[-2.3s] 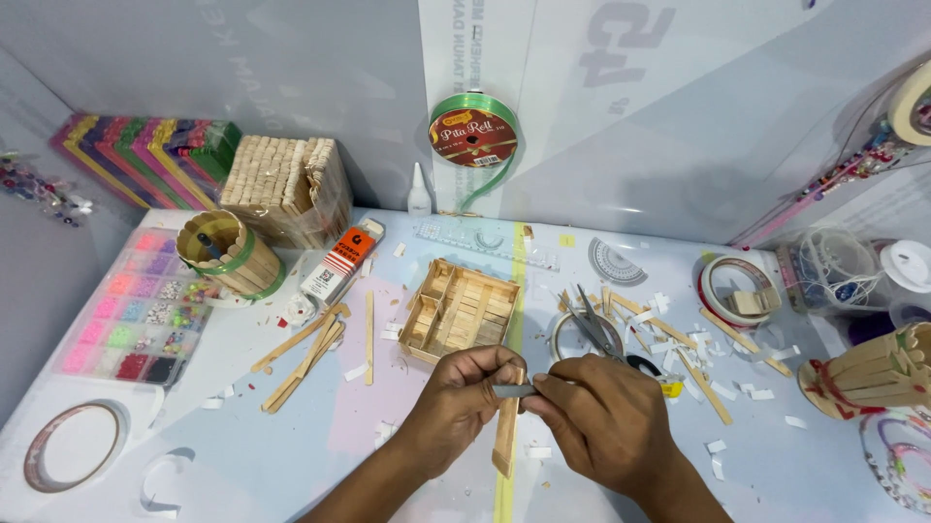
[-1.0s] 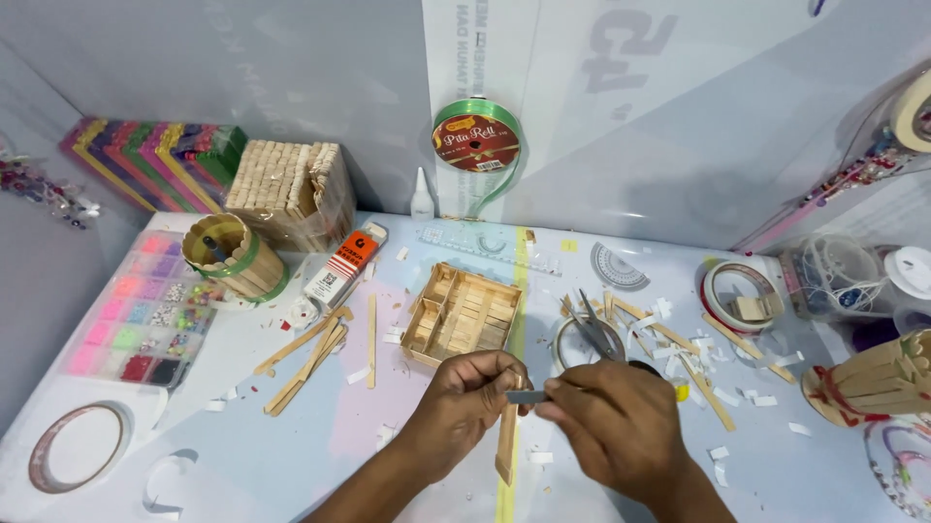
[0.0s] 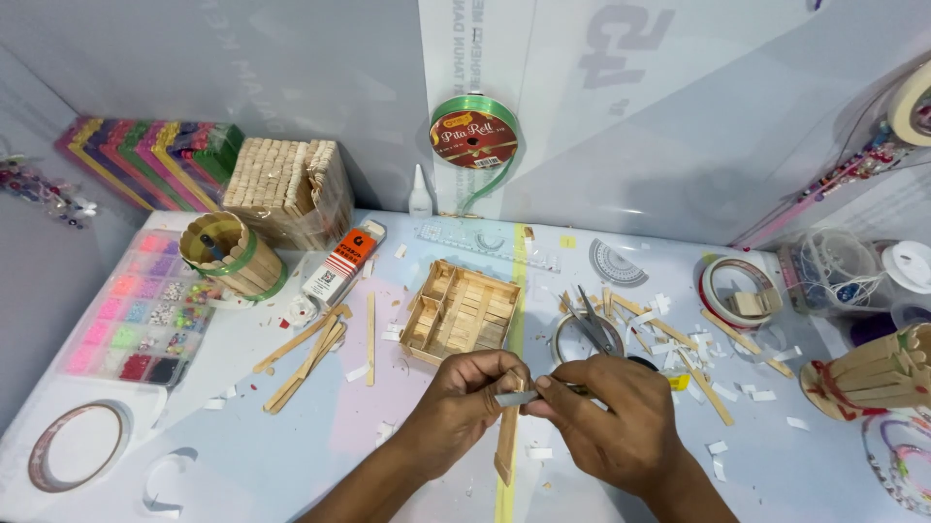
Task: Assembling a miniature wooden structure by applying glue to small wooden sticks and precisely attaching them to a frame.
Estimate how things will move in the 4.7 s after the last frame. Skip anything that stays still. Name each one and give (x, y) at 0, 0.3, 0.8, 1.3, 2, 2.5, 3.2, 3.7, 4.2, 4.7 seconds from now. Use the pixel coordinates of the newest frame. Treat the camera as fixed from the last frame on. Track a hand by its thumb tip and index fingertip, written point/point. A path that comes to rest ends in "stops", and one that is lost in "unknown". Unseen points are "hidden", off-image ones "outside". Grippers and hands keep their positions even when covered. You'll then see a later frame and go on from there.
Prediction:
small wooden stick panel: (506, 433) (505, 434) (508, 433) (513, 405) (529, 363) (530, 361) (529, 363) (530, 365) (533, 359) (537, 392)
yellow utility knife: (537, 394) (540, 392) (554, 387) (592, 386) (594, 396) (574, 422) (576, 420) (594, 402) (621, 376) (636, 382)
left hand: (519, 380)/(523, 393) (518, 383)/(525, 392) (514, 382)/(525, 391) (508, 364)/(510, 377) (507, 356)/(516, 347) (516, 363)/(511, 344) (510, 359)/(510, 349) (497, 361)/(511, 348) (495, 355)/(489, 344) (494, 360)/(515, 362)
right hand: (530, 408)/(536, 379) (533, 406)/(542, 380) (548, 396)/(562, 379) (544, 390)/(542, 375) (548, 377)/(554, 370) (546, 378)/(554, 373) (544, 377)/(555, 375) (548, 376)/(556, 369) (564, 377)/(566, 355) (578, 381)/(574, 370)

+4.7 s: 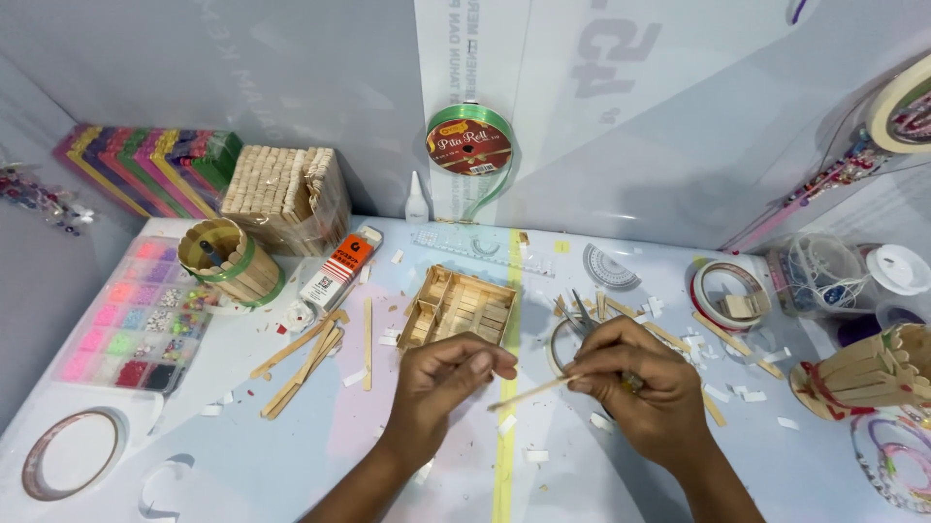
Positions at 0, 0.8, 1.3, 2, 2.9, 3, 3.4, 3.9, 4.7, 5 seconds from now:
small wooden stick panel: (532, 392) (524, 412) (532, 406) (530, 408) (513, 415) (514, 418) (517, 432) (515, 437) stops
yellow utility knife: (628, 381) (596, 386) (602, 373) (599, 378) (559, 373) (551, 380) (539, 395) (534, 404) stops
left hand: (490, 361)/(510, 362) (527, 381)/(525, 386) (537, 395)/(526, 357) (523, 375)/(517, 384) (510, 369)/(519, 369) (510, 370)/(519, 372) (518, 379)/(525, 385) (521, 385)/(525, 396) stops
right hand: (572, 381)/(568, 370) (532, 394)/(528, 384) (549, 374)/(544, 380) (541, 379)/(544, 389) (564, 379)/(561, 382) (557, 388)/(554, 374) (536, 404)/(544, 389) (530, 410)/(538, 395) (539, 413)/(551, 408) (537, 412)/(548, 408)

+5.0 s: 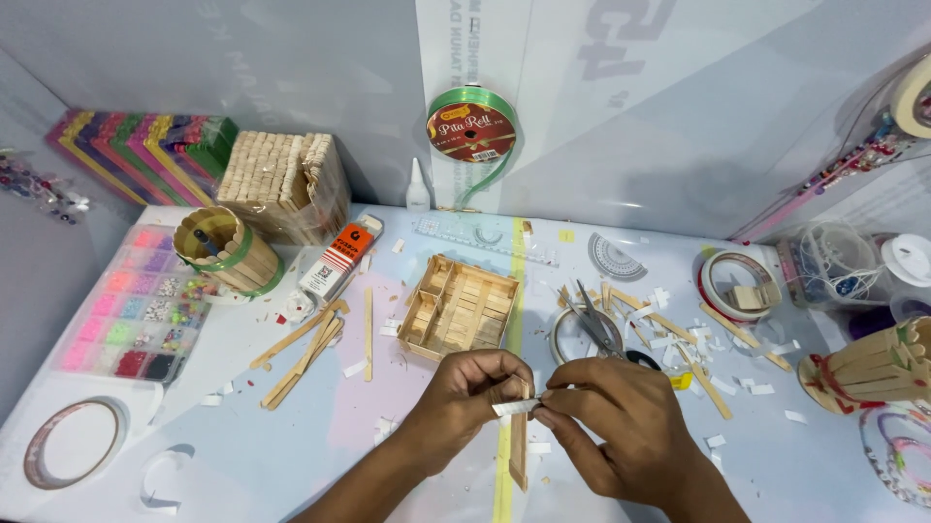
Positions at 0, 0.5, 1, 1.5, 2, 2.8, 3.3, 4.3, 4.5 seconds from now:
yellow utility knife: (537, 404) (559, 388) (537, 408) (535, 409) (571, 376) (535, 413) (583, 375) (541, 405) (545, 401)
right hand: (540, 408)/(551, 404) (561, 394)/(574, 391) (540, 413)/(551, 408) (538, 413)/(547, 408) (576, 379)/(585, 379) (539, 416)/(546, 408) (593, 377)/(597, 378) (550, 406)/(553, 403) (554, 403)/(558, 400)

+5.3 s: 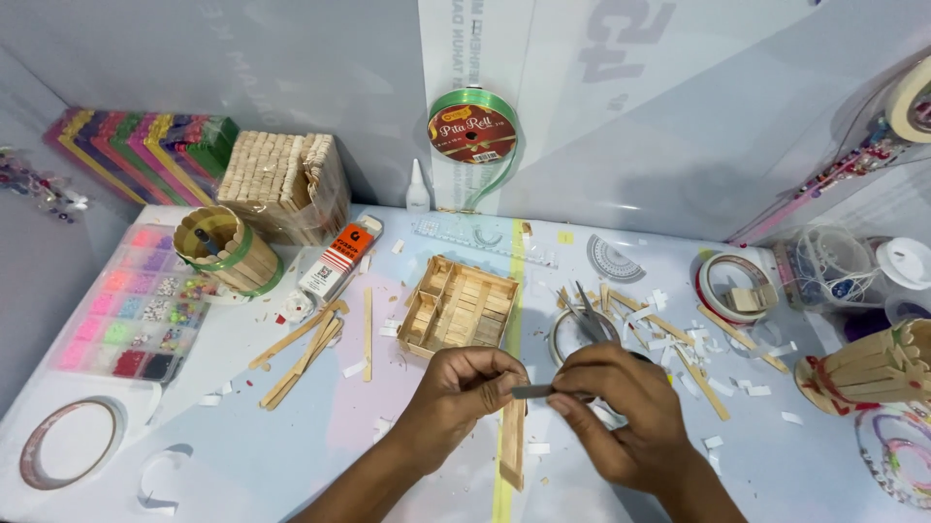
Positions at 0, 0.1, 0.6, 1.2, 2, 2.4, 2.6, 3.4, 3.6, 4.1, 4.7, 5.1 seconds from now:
small wooden stick panel: (514, 434) (513, 435) (518, 444) (517, 409) (517, 429) (515, 433) (515, 434) (512, 436) (514, 436) (518, 419) (517, 403) (514, 398)
yellow utility knife: (551, 389) (542, 396) (558, 380) (608, 385) (544, 397) (536, 402) (537, 399) (537, 406) (557, 395) (581, 383) (594, 406) (597, 407)
left hand: (517, 378)/(526, 387) (519, 379)/(528, 388) (524, 393)/(528, 405) (516, 367)/(521, 368) (521, 381)/(526, 386) (525, 384)/(527, 394) (527, 386)/(526, 395) (522, 384)/(527, 397) (521, 380)/(526, 395) (518, 372)/(525, 369) (513, 364)/(518, 355) (510, 358)/(516, 357)
right hand: (552, 396)/(557, 388) (543, 401)/(550, 392) (562, 385)/(563, 378) (559, 379)/(546, 357) (543, 402)/(553, 390) (533, 406)/(547, 402) (533, 404)/(549, 398) (539, 410)/(551, 402) (544, 405)/(557, 390) (563, 390)/(558, 362) (533, 406)/(531, 389) (540, 398)/(550, 403)

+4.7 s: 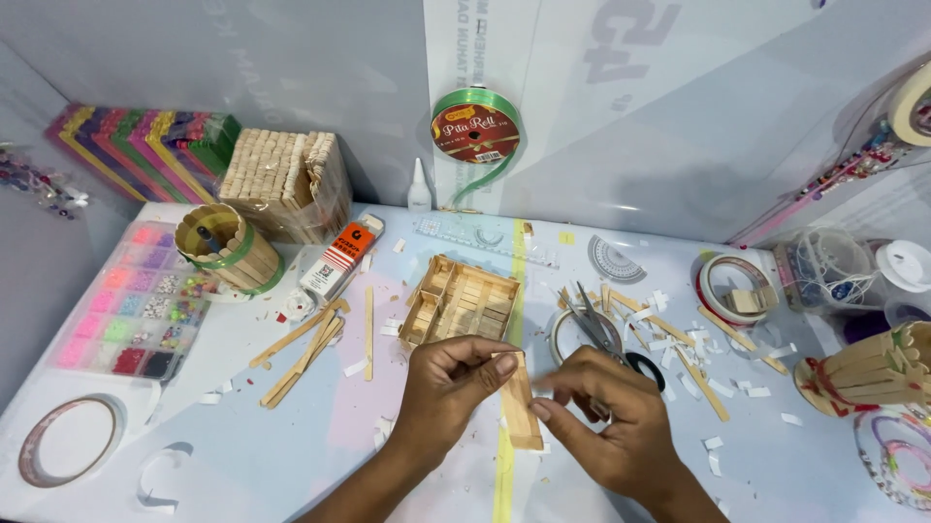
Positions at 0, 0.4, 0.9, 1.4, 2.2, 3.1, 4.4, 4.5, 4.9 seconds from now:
small wooden stick panel: (519, 402) (516, 397) (509, 422) (511, 429) (511, 433) (514, 438) (543, 370) (543, 370) (534, 381)
yellow utility knife: (596, 405) (599, 407) (551, 389) (537, 399) (573, 373) (562, 375) (608, 364) (608, 363) (604, 374)
left hand: (515, 363)/(520, 355) (512, 357)/(518, 356) (515, 368)/(524, 379) (525, 388)/(524, 393) (519, 381)/(526, 400) (525, 388)/(532, 404) (520, 369)/(510, 356) (518, 368)/(510, 349) (517, 359)/(515, 360)
right hand: (535, 405)/(534, 389) (543, 397)/(553, 403) (549, 394)/(565, 384) (530, 402)/(547, 393) (568, 378)/(585, 370) (556, 378)/(574, 372) (555, 368)/(567, 386) (555, 370)/(565, 384) (546, 381)/(560, 390)

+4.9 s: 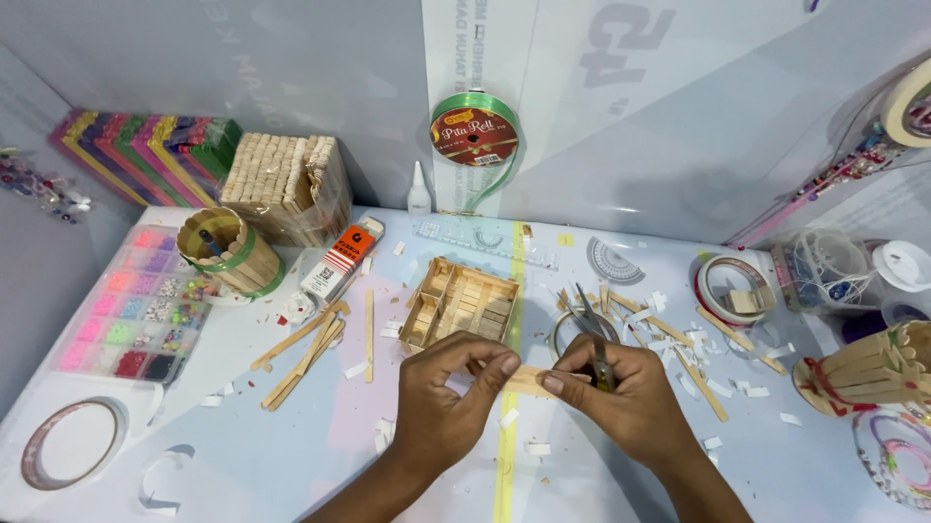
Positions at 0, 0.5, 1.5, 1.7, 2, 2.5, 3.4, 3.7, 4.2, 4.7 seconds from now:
small wooden stick panel: (532, 381) (535, 378) (548, 397) (545, 392) (541, 393) (537, 379) (530, 347) (539, 350) stops
yellow utility knife: (602, 373) (602, 371) (592, 375) (596, 365) (592, 375) (584, 379) (606, 362) (625, 362) (639, 367) (647, 367)
left hand: (516, 358)/(513, 360) (512, 366)/(516, 355) (542, 384)/(535, 362) (532, 375)/(524, 355) (534, 378)/(525, 354) (538, 383)/(536, 359) (499, 347)/(490, 341) (518, 366)/(499, 306) (515, 370)/(512, 327) (515, 366)/(504, 310)
right hand: (545, 380)/(559, 390) (546, 380)/(559, 392) (547, 369)/(540, 375) (557, 358)/(553, 365) (543, 372)/(541, 364) (550, 367)/(551, 368) (551, 363)/(560, 373) (568, 362)/(578, 374) (572, 383)/(580, 311) (580, 368)/(585, 320)

